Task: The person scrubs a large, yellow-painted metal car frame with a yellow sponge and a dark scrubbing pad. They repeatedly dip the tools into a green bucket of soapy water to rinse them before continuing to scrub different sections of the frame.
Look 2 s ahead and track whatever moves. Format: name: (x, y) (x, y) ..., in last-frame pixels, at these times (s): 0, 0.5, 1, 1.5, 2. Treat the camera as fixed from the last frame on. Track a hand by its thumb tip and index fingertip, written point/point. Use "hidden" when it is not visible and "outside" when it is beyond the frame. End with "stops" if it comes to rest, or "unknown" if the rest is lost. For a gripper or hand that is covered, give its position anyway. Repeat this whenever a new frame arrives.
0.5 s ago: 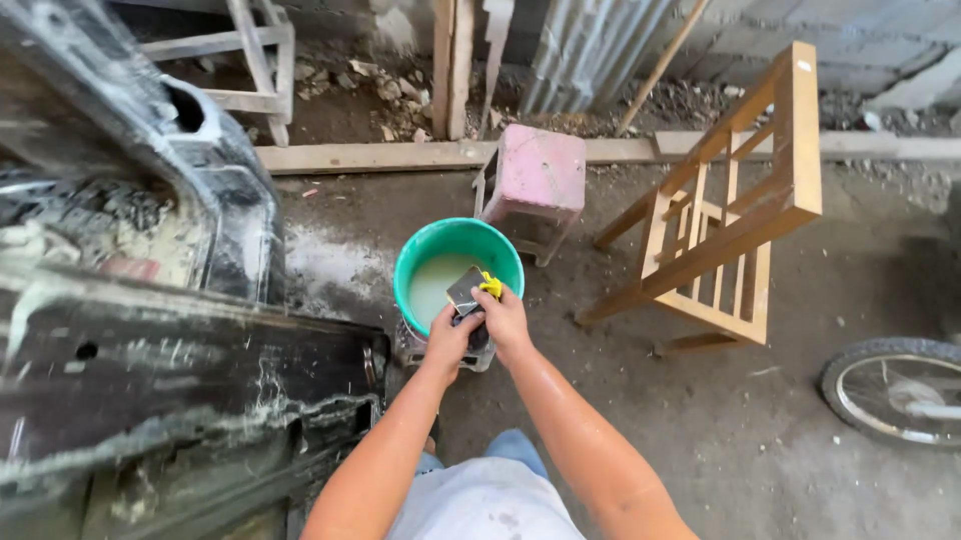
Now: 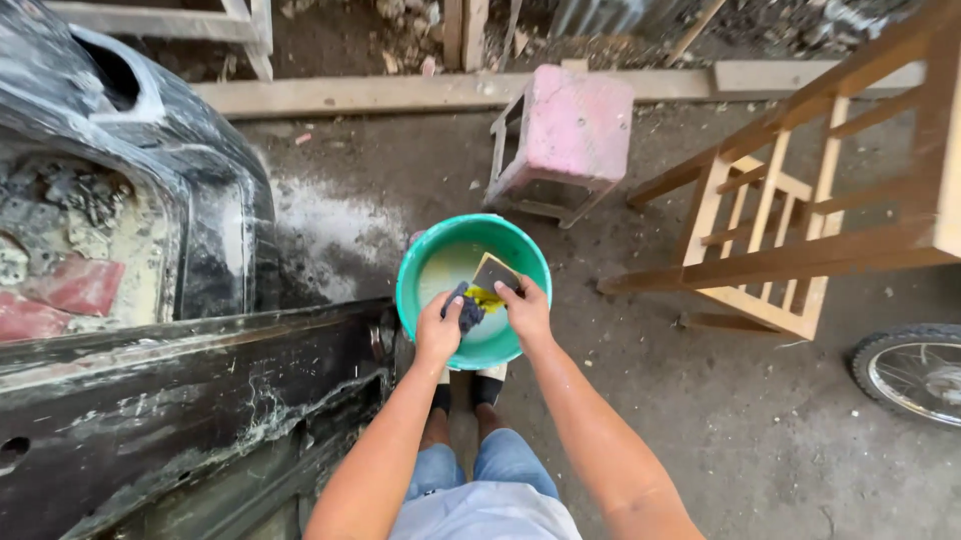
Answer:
flat grey sanding pad with yellow edge: (494, 274) (473, 282) (450, 280) (455, 279) (462, 285)
dark scrubbing cloth with yellow sponge: (471, 306) (471, 317) (481, 334) (485, 300) (494, 311)
left hand: (461, 302)/(461, 297) (465, 282)/(460, 281) (455, 281)/(457, 282) (455, 274)/(458, 275) (460, 281)/(458, 282)
right hand: (496, 288)/(498, 283) (481, 288)/(480, 291) (477, 317)/(479, 297) (496, 295)/(498, 294) (511, 325)/(508, 319)

